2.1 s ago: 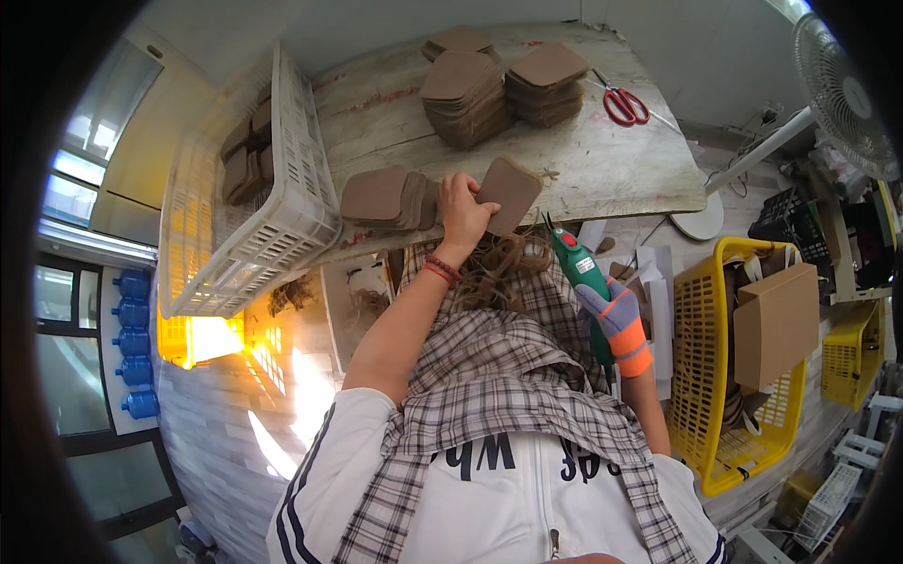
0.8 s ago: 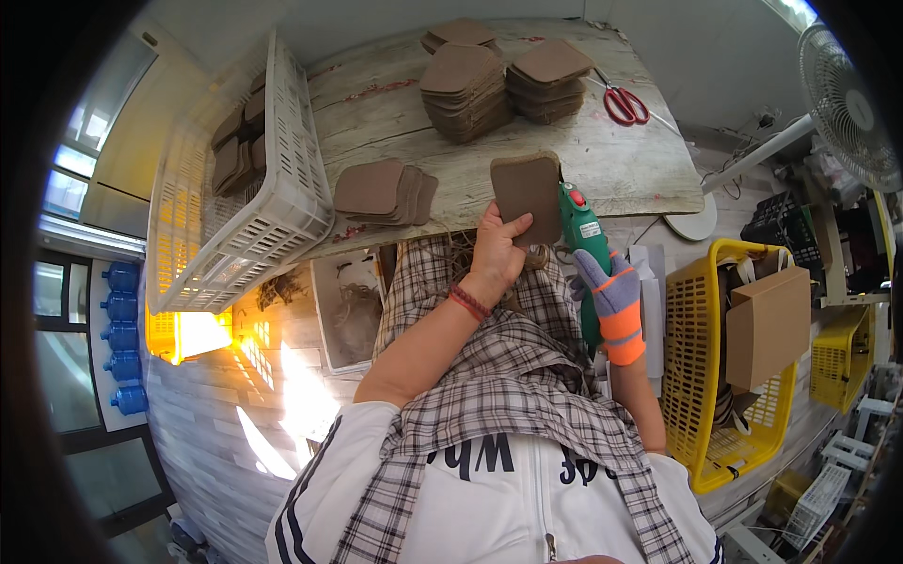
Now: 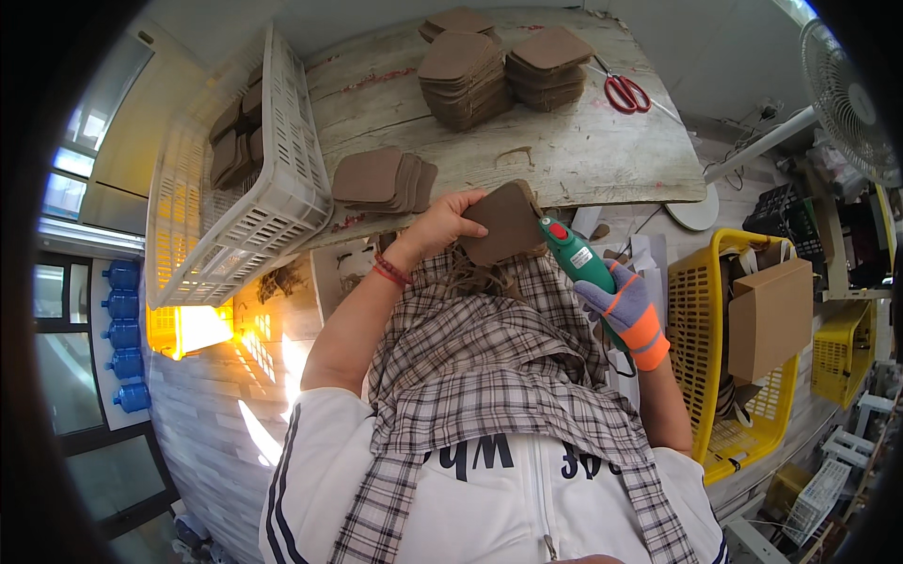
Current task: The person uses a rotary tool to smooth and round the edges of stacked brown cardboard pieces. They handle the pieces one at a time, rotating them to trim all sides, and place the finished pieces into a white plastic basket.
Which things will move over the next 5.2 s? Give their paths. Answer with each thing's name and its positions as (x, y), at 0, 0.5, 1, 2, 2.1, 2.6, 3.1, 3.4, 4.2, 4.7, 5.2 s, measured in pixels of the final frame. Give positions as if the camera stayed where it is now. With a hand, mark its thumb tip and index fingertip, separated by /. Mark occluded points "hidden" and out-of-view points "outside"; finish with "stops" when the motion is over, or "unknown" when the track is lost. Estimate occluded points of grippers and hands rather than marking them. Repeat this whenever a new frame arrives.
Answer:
green electric cutter: (578, 261) (571, 259) (563, 266) (538, 250) (554, 243) (573, 249) (584, 258) (573, 251) (555, 183) (562, 184) (577, 183)
brown cardboard piece: (502, 223) (488, 237) (470, 229) (483, 261) (459, 244) (358, 180) stops
brown cardboard piece: (454, 55) (454, 55) (454, 55) (454, 55) (454, 55) (454, 55) (479, 74) (474, 68) (443, 80) (470, 109) (487, 145)
left hand: (486, 233)/(502, 207) (473, 233)/(481, 213) (464, 212)/(459, 201) (486, 243)/(495, 189) (455, 219)/(460, 169) (406, 109)/(387, 88) (474, 109)/(444, 62) (468, 98)/(442, 55) (452, 102)/(441, 91) (478, 127)/(471, 110) (490, 167)/(484, 144)
right hand: (577, 286)/(585, 272) (570, 282)/(575, 275) (565, 292)/(571, 285) (542, 273)/(548, 259) (553, 267)/(557, 257) (574, 271)/(577, 267) (580, 278)/(585, 276) (569, 271)/(574, 266) (546, 212)/(558, 206) (547, 214)/(563, 209) (567, 214)/(577, 211)

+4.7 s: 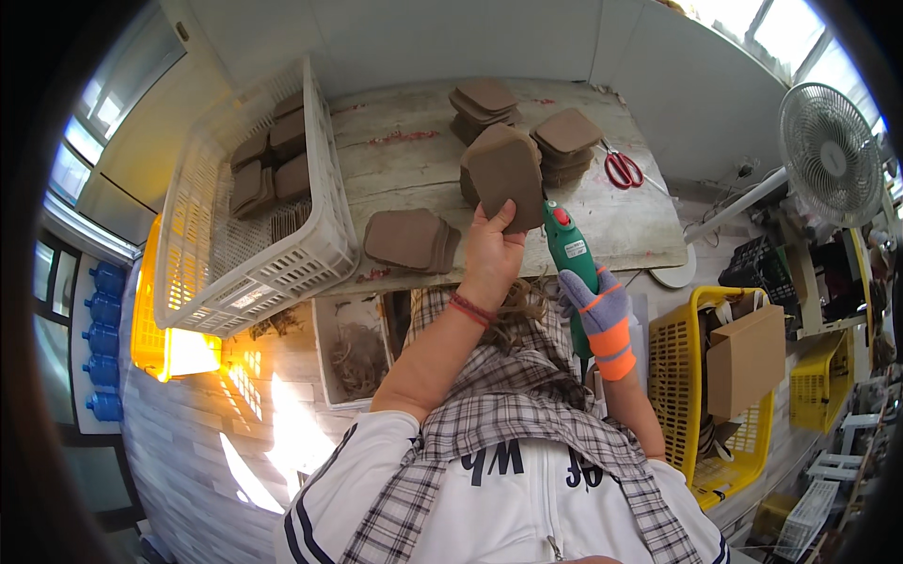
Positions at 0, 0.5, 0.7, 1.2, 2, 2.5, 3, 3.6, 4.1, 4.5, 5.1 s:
green electric cutter: (571, 251) (584, 251) (588, 267) (568, 286) (556, 298) (548, 298) (563, 285) (572, 291) (574, 260) (573, 246) (593, 233)
brown cardboard piece: (505, 186) (517, 217) (508, 220) (498, 256) (473, 261) (492, 288) (415, 231) (405, 232) stops
brown cardboard piece: (491, 141) (491, 141) (491, 141) (491, 141) (491, 141) (491, 141) (491, 141) (501, 151) (492, 134) (501, 146) (535, 186)
left hand: (506, 200)/(499, 185) (513, 235)/(509, 215) (494, 236)/(492, 214) (481, 264)/(488, 243) (460, 249)/(458, 238) (484, 276)/(484, 265) (397, 217)/(392, 201) (482, 169)/(457, 144) (480, 149)/(465, 142) (495, 165)/(487, 153) (532, 203)/(523, 186)
right hand: (560, 275)/(570, 271) (577, 275)/(582, 273) (585, 291)/(587, 286) (567, 309)/(574, 299) (561, 319)/(561, 314) (553, 321)/(556, 312) (563, 306)/(564, 299) (571, 311)/(572, 306) (570, 282)/(573, 281) (564, 268)/(571, 267) (584, 256)/(587, 253)

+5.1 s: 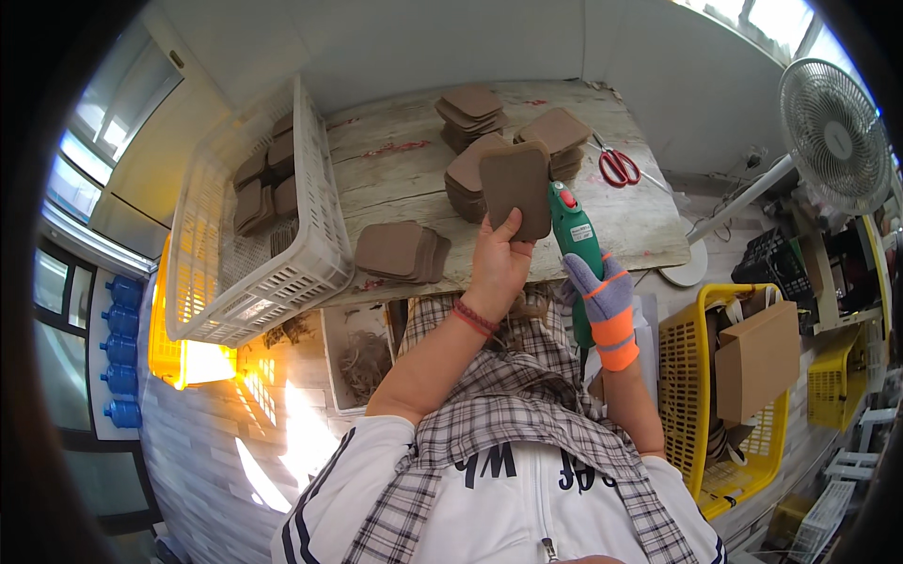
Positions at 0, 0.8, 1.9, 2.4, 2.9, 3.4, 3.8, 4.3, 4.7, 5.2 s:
green electric cutter: (577, 235) (586, 256) (566, 282) (553, 294) (537, 294) (534, 285) (557, 290) (561, 288) (562, 261) (561, 249)
brown cardboard piece: (515, 192) (499, 207) (478, 256) (468, 260) (476, 291) (396, 244) (386, 240) stops
brown cardboard piece: (471, 162) (471, 162) (471, 162) (471, 162) (471, 162) (471, 162) (471, 162) (500, 157) (480, 151) (490, 168)
left hand: (516, 209)/(508, 192) (483, 221)/(482, 200) (464, 252)/(469, 240) (460, 243)/(461, 235) (477, 273)/(480, 262) (387, 228)/(385, 210) (451, 177)/(434, 155) (477, 170)/(458, 156) (468, 166)/(460, 160) (492, 187)/(486, 176)
right hand: (567, 259)/(573, 256) (583, 280)/(585, 280) (570, 306)/(572, 300) (559, 318)/(561, 307) (541, 319)/(548, 306) (534, 309)/(539, 302) (555, 309)/(560, 306) (560, 308)/(564, 307) (556, 283)/(564, 282) (551, 271)/(560, 270)

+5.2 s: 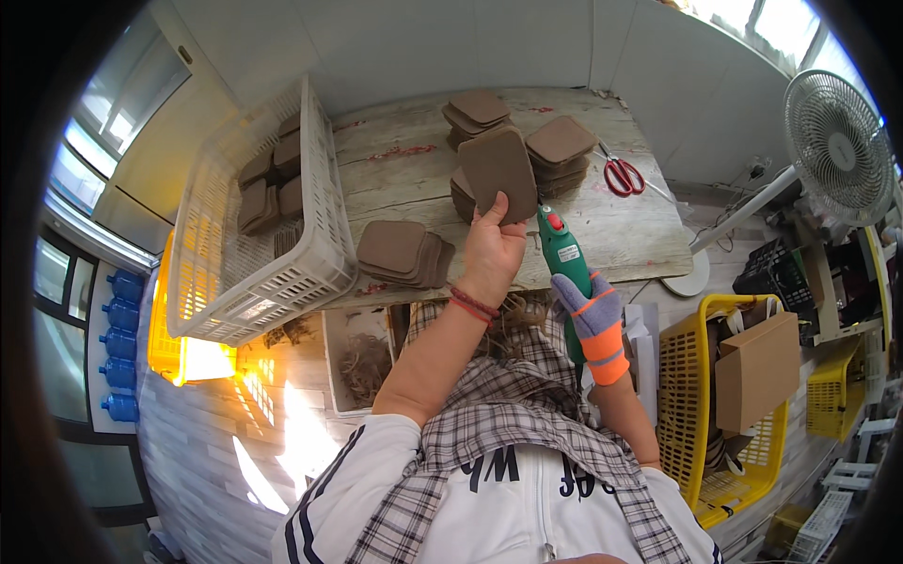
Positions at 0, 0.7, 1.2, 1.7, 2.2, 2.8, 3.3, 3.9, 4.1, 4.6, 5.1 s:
green electric cutter: (564, 257) (591, 255) (570, 284) (566, 293) (557, 309) (527, 304) (556, 302) (565, 299) (566, 289) (562, 267) (580, 253)
brown cardboard piece: (498, 176) (518, 213) (499, 249) (475, 268) (473, 277) (477, 313) (393, 245) stops
brown cardboard piece: (461, 179) (461, 179) (461, 179) (461, 179) (461, 179) (461, 179) (461, 179) (510, 166) (506, 166) (485, 181) (519, 215)
left hand: (498, 194)/(491, 182) (508, 230)/(503, 210) (483, 258)/(488, 236) (464, 261)/(462, 247) (464, 259)/(465, 251) (475, 295)/(482, 279) (405, 212)/(395, 187) (479, 183)/(460, 169) (481, 180)/(464, 172) (491, 194)/(481, 183) (524, 231)/(517, 212)
right hand: (554, 278)/(563, 277) (584, 280)/(588, 277) (569, 308)/(575, 297) (568, 317)/(571, 312) (561, 331)/(564, 323) (532, 328)/(538, 316) (555, 323)/(558, 317) (563, 318)/(566, 316) (563, 309)/(566, 308) (553, 288)/(562, 286) (569, 275)/(575, 272)

